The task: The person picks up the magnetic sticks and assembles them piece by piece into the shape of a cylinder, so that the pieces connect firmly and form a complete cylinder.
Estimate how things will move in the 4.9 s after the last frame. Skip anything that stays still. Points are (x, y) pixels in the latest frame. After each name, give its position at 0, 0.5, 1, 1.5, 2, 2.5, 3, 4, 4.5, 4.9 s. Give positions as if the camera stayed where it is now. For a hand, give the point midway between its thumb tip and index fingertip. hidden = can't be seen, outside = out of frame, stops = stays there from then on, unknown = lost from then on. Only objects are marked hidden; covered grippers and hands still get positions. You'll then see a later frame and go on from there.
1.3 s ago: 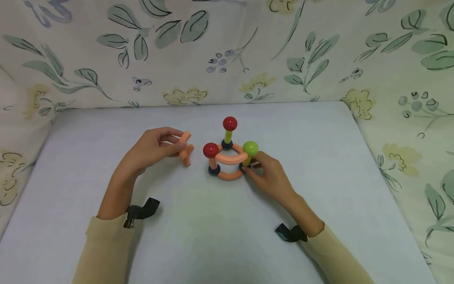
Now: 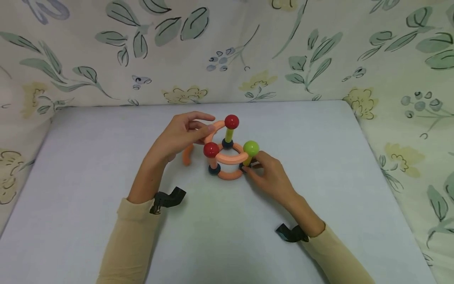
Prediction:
curved orange magnetic stick: (213, 129) (213, 129) (214, 129) (213, 129) (214, 129) (212, 130) (205, 134) (207, 152) stops
left hand: (213, 124) (214, 124) (215, 126) (214, 131) (226, 140) (228, 143) (220, 141) (207, 149) stops
right hand: (244, 163) (243, 163) (243, 162) (244, 163) (244, 163) (244, 162) (241, 156) (239, 150) (239, 149) (244, 154)

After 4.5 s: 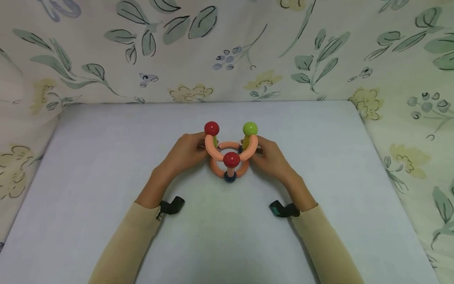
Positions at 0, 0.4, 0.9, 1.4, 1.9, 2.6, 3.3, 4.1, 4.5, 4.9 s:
magnetic stick and ball structure: (231, 152) (231, 152) (230, 152) (231, 152) (231, 149) (234, 145) stops
curved orange magnetic stick: (212, 151) (212, 150) (212, 150) (212, 151) (220, 155) (233, 156) stops
left hand: (212, 145) (212, 147) (213, 148) (213, 149) (214, 154) (217, 162) (210, 154) (191, 147) (195, 149) (196, 150)
right hand: (244, 148) (249, 152) (229, 174) (228, 179) (237, 175) (247, 165) stops

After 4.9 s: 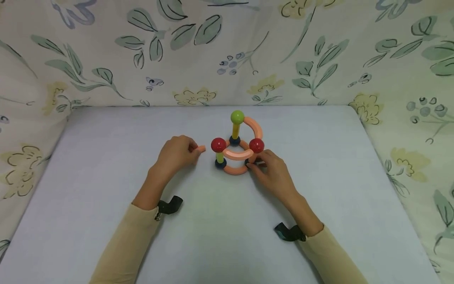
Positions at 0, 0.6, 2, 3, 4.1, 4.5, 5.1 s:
curved orange magnetic stick: (197, 151) (199, 151) (197, 141) (212, 128) (219, 126) stops
left hand: (199, 152) (200, 153) (199, 139) (216, 125) (220, 123) (219, 124) (212, 128)

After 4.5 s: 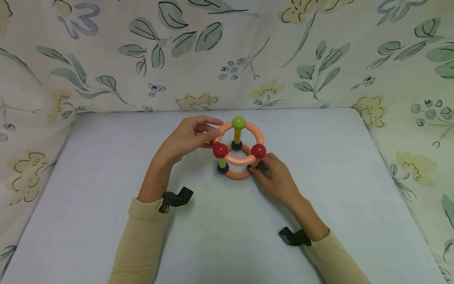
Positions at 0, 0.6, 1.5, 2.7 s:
magnetic stick and ball structure: (238, 151) (238, 150) (238, 149) (226, 147)
curved orange magnetic stick: (240, 161) (240, 161) (239, 161) (227, 157)
curved orange magnetic stick: (221, 130) (221, 131) (221, 131) (208, 129)
left hand: (221, 129) (214, 132) (222, 168) (211, 165)
right hand: (252, 169) (253, 170) (252, 168) (241, 165)

